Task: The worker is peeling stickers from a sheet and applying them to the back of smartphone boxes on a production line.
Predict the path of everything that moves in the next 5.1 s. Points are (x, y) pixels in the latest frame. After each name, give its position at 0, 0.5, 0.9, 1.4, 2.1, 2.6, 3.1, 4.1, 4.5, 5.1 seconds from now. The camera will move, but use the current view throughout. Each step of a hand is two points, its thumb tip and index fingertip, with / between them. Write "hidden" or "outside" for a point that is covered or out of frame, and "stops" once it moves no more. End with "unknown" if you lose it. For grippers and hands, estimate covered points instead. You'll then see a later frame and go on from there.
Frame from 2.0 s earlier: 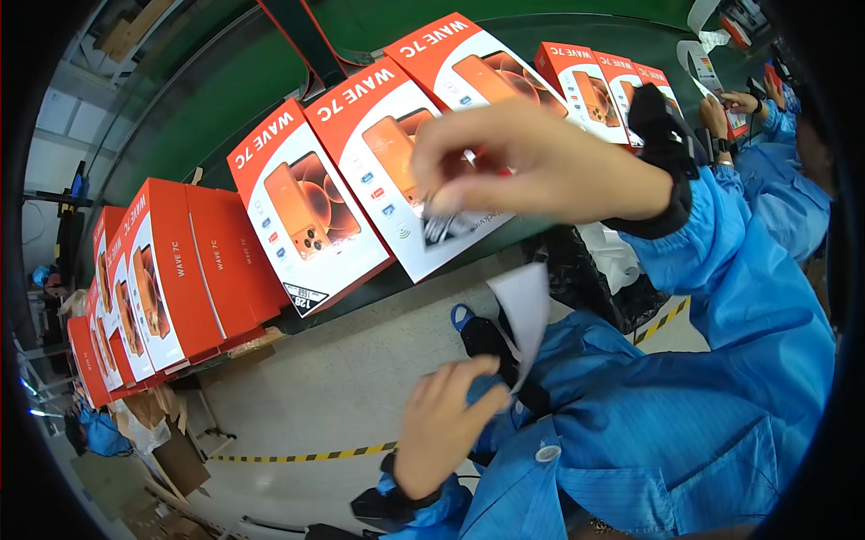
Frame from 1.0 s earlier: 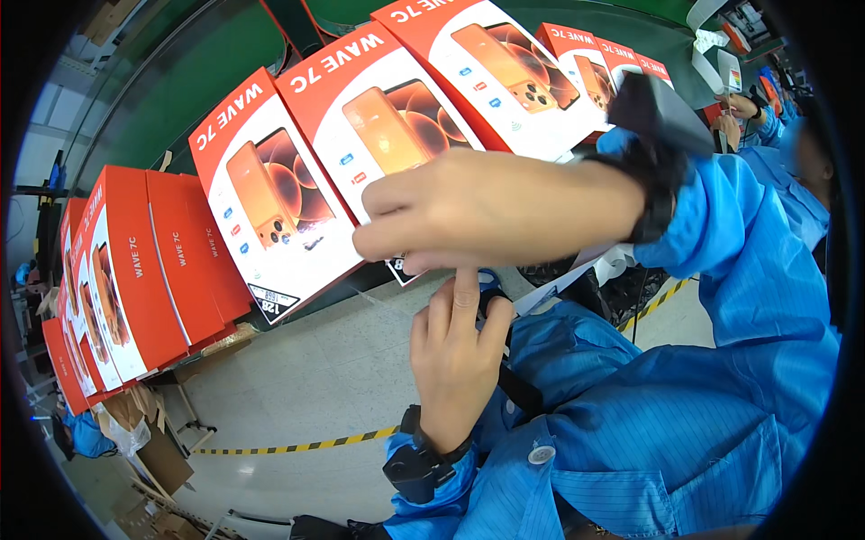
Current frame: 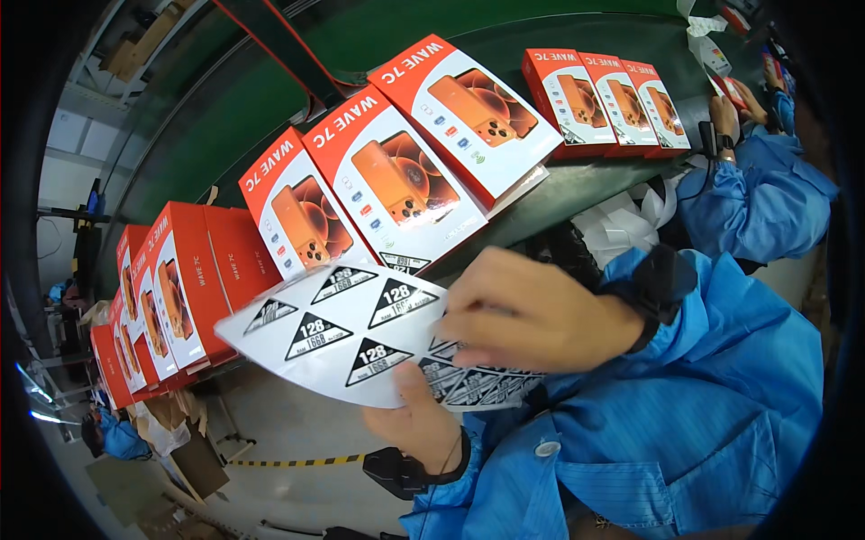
sheet of triangular stickers: (372, 335) (399, 330) (604, 273) (599, 247) (596, 242) (594, 239) (256, 287) (579, 110) (447, 233) (325, 368)
row of three red-and-white phone boxes: (392, 178) (392, 178) (392, 178) (392, 178) (392, 178) (392, 178) (389, 186) (623, 106) (610, 111) (610, 111)
black triangular 128 sticker: hidden (498, 321) (508, 132) (492, 162) (475, 208) (462, 203) (475, 209) hidden hidden hidden
left hand: (395, 362)/(376, 336) (408, 339)/(391, 323) (545, 359)/(548, 345) (529, 264)/(535, 255) (530, 260)/(530, 255) (530, 262)/(529, 257) (263, 313)/(261, 289) (582, 113)/(570, 102) (422, 261)/(421, 231) (348, 382)/(360, 379)
right hand: (459, 346)/(445, 317) (487, 341)/(474, 328) (512, 115)/(510, 114) (496, 145)/(496, 138) (478, 191)/(478, 184) (473, 181)/(462, 134) (491, 135)/(476, 81) (655, 99)/(653, 79) (540, 234)/(535, 212) (399, 393)/(381, 380)

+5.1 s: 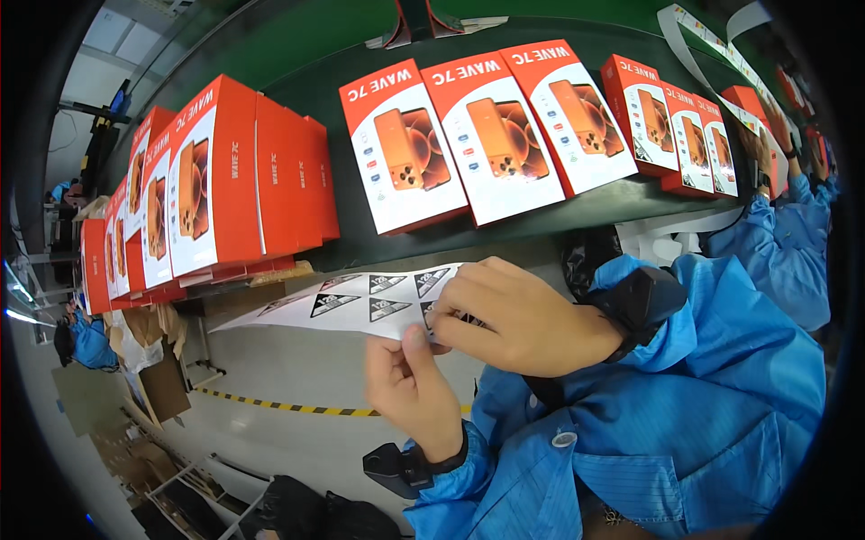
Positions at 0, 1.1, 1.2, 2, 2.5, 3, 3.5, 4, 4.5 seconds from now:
sheet of triangular stickers: (378, 304) (369, 290) (382, 310) (506, 287) (510, 287) (510, 285) (381, 267) (372, 258) (380, 259)
black triangular 128 sticker: (439, 317) hidden hidden (385, 223) (384, 225) (380, 230) hidden hidden hidden
left hand: (407, 325)/(416, 325) (352, 318)/(365, 330) (344, 333)/(349, 341) (458, 290)/(456, 277) (459, 292)/(457, 276) (459, 294)/(455, 280) (378, 322)/(376, 321) (411, 316)/(389, 294) (411, 306)/(389, 285)
right hand: (459, 350)/(446, 330) (418, 342)/(406, 331) (418, 289)/(413, 283) (393, 218)/(398, 213) (395, 220)/(400, 217) (406, 234)/(390, 221) (420, 147)/(424, 145) (464, 283)/(462, 252) (475, 330)/(463, 314)

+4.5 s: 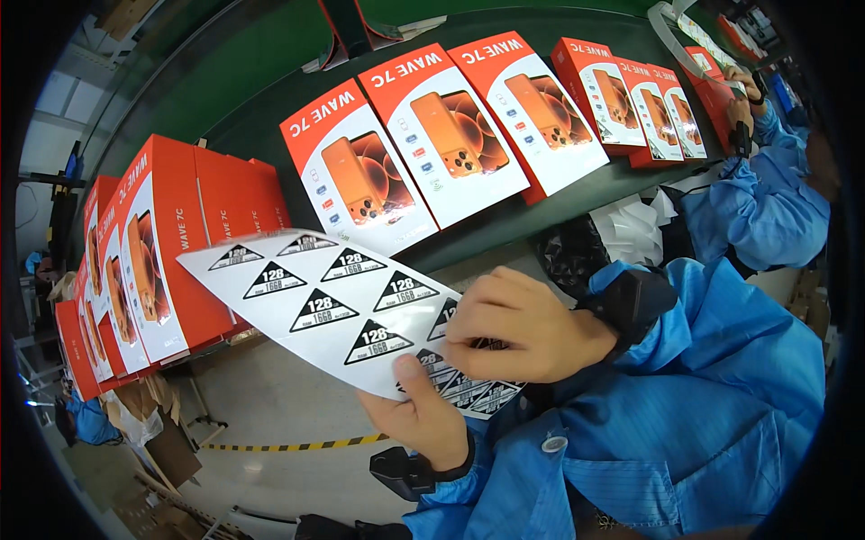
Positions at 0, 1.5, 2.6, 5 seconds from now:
sheet of triangular stickers: (351, 310) (563, 268) (375, 298) (604, 236)
black triangular 128 sticker: (473, 340) (447, 218) (440, 215) (440, 215)
black triangular 128 sticker: hidden hidden (419, 333) (518, 204)
left hand: (396, 355)/(367, 334) (500, 288)/(503, 277) (381, 360)/(386, 330) (577, 248)/(576, 247)
right hand: (469, 366)/(453, 354) (439, 214)/(440, 207) (446, 361)/(427, 331) (543, 181)/(543, 179)

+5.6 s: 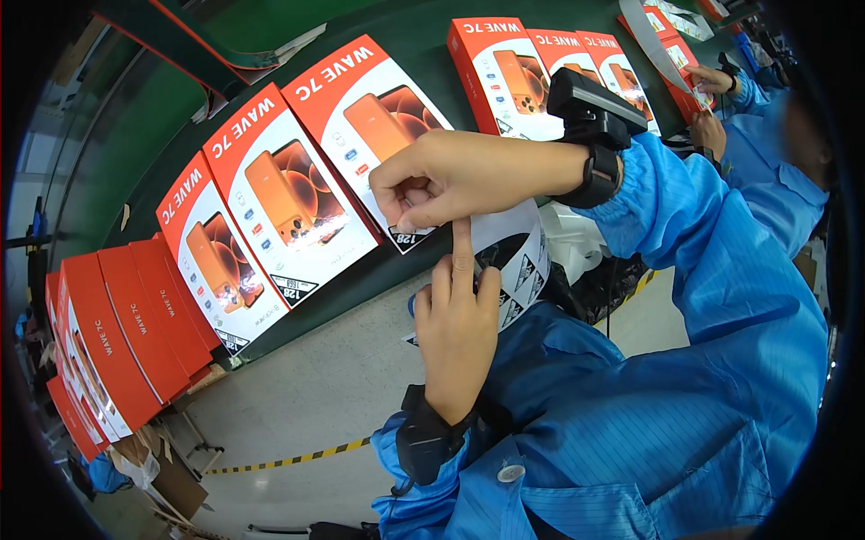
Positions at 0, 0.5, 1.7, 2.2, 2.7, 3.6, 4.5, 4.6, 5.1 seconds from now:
sheet of triangular stickers: (520, 267) (520, 278) (536, 116) (328, 211) (276, 415) (273, 392) (325, 370) stops
row of three red-and-white phone boxes: (291, 193) (291, 193) (574, 107) (583, 68) (583, 68) (583, 68) (583, 68) (583, 68) hidden
black triangular 128 sticker: (408, 238) (402, 246) (625, 149) hidden hidden hidden hidden hidden hidden
black triangular 128 sticker: hidden hidden hidden hidden hidden (289, 403) (242, 331) stops
left hand: (489, 287)/(480, 284) (482, 292)/(479, 283) (472, 129)/(480, 135) (294, 331)/(312, 288) (322, 427)/(298, 407) (277, 399)/(263, 393) (321, 380)/(312, 375) stops
right hand: (414, 230)/(415, 221) (416, 255)/(402, 229) (650, 89)/(631, 70) (506, 325)/(481, 284) (357, 412)/(318, 404) (298, 400)/(296, 389) (250, 319)/(253, 316) stops

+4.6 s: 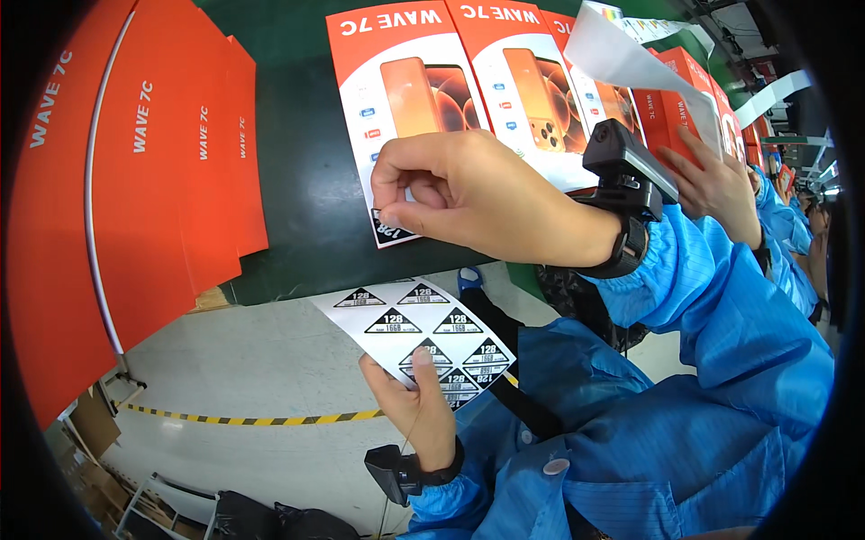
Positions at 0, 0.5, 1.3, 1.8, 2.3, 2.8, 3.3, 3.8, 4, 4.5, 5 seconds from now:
sheet of triangular stickers: (426, 335) (427, 333) (395, 347) (404, 378) (440, 324) (450, 331) (487, 335) (493, 332) (495, 332) (503, 335) (450, 355)
black triangular 128 sticker: hidden hidden hidden (468, 365) (521, 344) (608, 340) (522, 186) (520, 192) (517, 192) (503, 181) (516, 178)
left hand: (420, 350)/(395, 339) (421, 347)/(395, 337) (385, 373)/(379, 344) (417, 392)/(431, 388) (451, 366)/(458, 365) (425, 353)/(443, 364) (439, 360)/(454, 369) (445, 353)/(460, 362) (446, 352)/(460, 361) (452, 359)/(462, 363) (485, 395)/(450, 365)
right hand: (399, 216)/(409, 212) (397, 222)/(388, 214) (432, 374)/(417, 330) (476, 386)/(455, 370) (504, 371)/(505, 366) (561, 361)/(569, 351) (516, 178)/(518, 170) (514, 181)/(519, 174) (514, 183)/(516, 173) (484, 155)/(507, 123) (559, 349)/(549, 286)

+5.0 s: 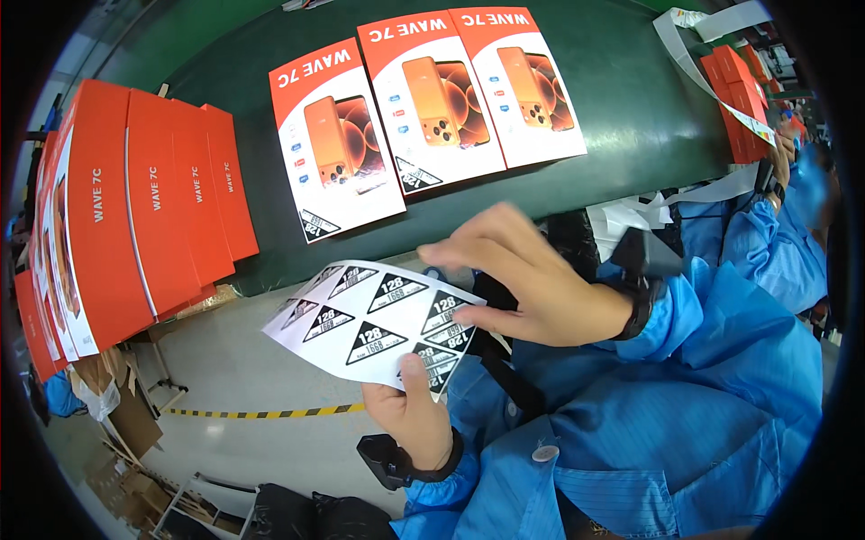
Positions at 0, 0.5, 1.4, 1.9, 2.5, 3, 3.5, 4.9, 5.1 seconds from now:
sheet of triangular stickers: (378, 324) (387, 347) (415, 312) (422, 307) (425, 302) (426, 302) (370, 337) (176, 481) (149, 428)
black triangular 128 sticker: (443, 313) (465, 314) (493, 127) (511, 159) (506, 160) (505, 163) (497, 156) hidden hidden
left hand: (406, 359)/(383, 333) (433, 348)/(406, 332) (425, 329)/(400, 315) (422, 327)/(404, 313) (430, 325)/(411, 311) (433, 325)/(410, 310) (361, 369)/(326, 347) (181, 511)/(163, 484) (150, 448)/(145, 426)
right hand: (465, 319)/(433, 260) (483, 336)/(473, 324) (499, 120)/(504, 116) (517, 149)/(521, 145) (514, 148)/(516, 144) (517, 154)/(510, 144) (488, 118)/(496, 84) (215, 2)/outside unknown

